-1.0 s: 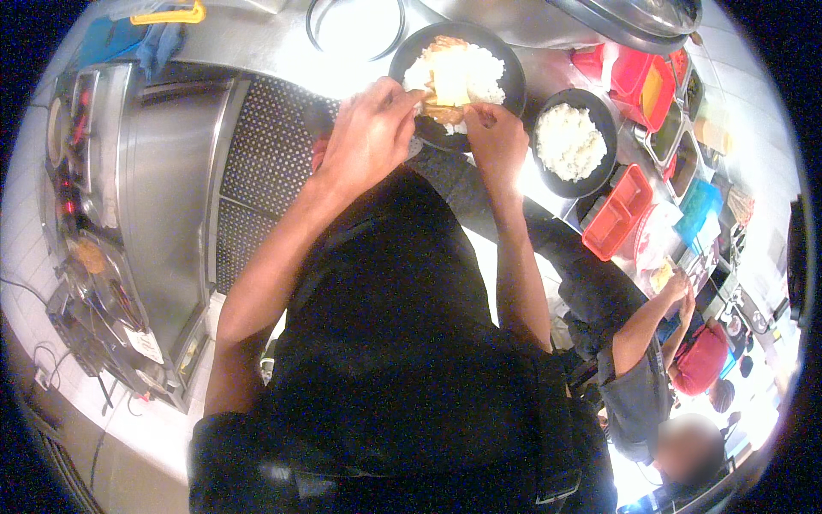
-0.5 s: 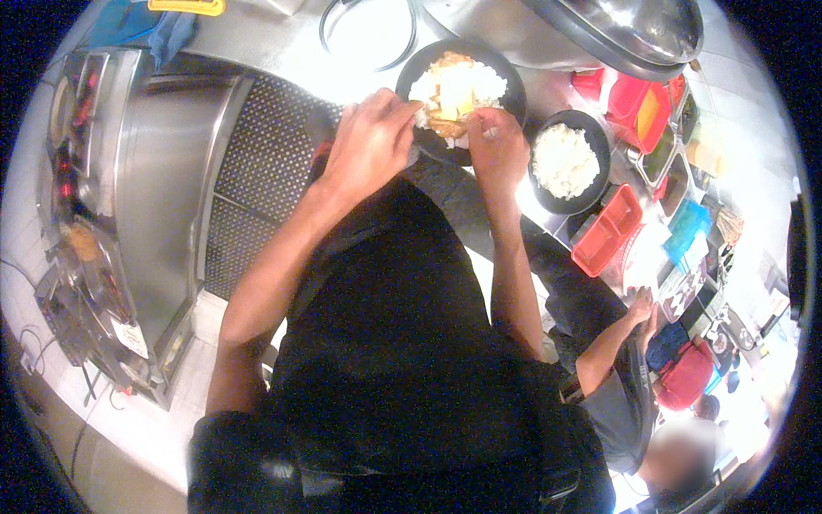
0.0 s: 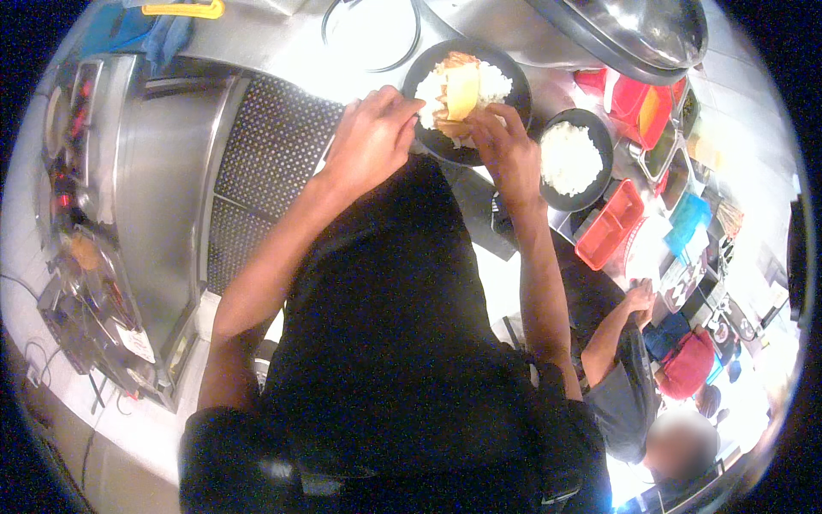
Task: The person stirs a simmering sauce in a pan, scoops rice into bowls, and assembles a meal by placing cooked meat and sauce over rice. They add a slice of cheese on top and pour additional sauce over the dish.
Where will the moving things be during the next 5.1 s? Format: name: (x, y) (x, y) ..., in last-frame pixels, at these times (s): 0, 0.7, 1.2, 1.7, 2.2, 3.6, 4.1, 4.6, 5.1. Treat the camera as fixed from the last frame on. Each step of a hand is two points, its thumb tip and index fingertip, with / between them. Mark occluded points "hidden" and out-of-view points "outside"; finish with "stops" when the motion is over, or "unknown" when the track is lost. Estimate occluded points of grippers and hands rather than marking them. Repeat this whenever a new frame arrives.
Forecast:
clear plastic cheese wrapper: (452, 113) (449, 118) (458, 114) (455, 113) (462, 113) (456, 146) (382, 110) hidden hidden
left hand: (411, 120)/(416, 106) (424, 127)/(429, 112) (338, 123)/(332, 110) (452, 130)/(449, 113) (451, 119)/(448, 112) (429, 159)/(420, 136) (364, 133)/(352, 112) (108, 203)/(117, 196) (91, 216)/(96, 210)
right hand: (479, 130)/(481, 122) (475, 119)/(474, 111) (477, 121)/(476, 110) (482, 117)/(478, 107) (483, 117)/(479, 110) (476, 158)/(479, 143) (389, 70)/(377, 71) unknown

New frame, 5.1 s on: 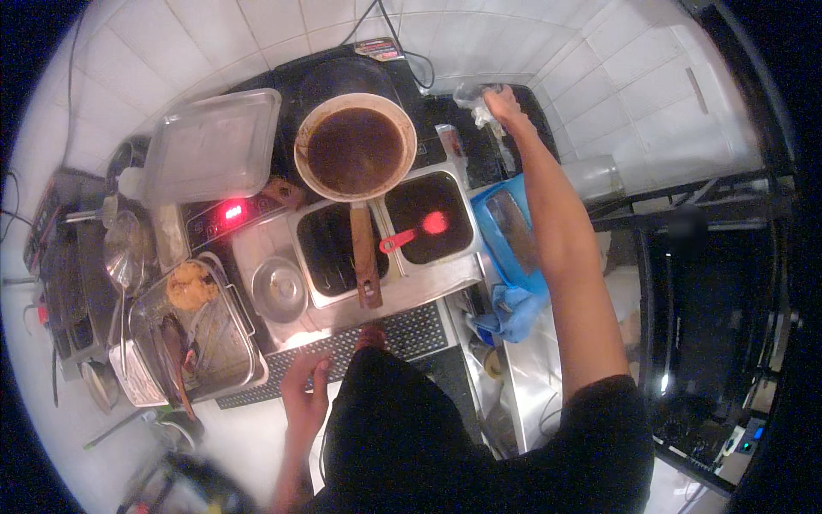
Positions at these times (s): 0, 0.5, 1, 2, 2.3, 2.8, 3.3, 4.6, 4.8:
black bowl of rice and meat: (562, 458) (562, 458) (558, 455) (533, 399) (507, 307) (483, 219) (473, 202) stops
yellow cheese slice: (565, 458) (565, 458) (565, 458) (518, 377) (494, 285) (467, 204) hidden hidden hidden
sauce pan with wooden handle: (356, 148) (356, 148) (352, 144) (360, 153) (361, 150) (397, 151) (452, 181) (468, 204) (460, 206)
left hand: (322, 362)/(326, 356) (353, 274)/(330, 251) (332, 212)/(325, 210) (349, 239)/(342, 244) (338, 254)/(329, 253) (286, 324)/(274, 301) (307, 351)/(288, 325) (307, 349)/(291, 327) (301, 351)/(283, 326)
right hand: (485, 94)/(506, 87) (503, 353)/(497, 346) (529, 466)/(528, 456) (512, 445)/(517, 416) (511, 361)/(507, 332) (505, 277)/(495, 256) (500, 246)/(489, 211) stops

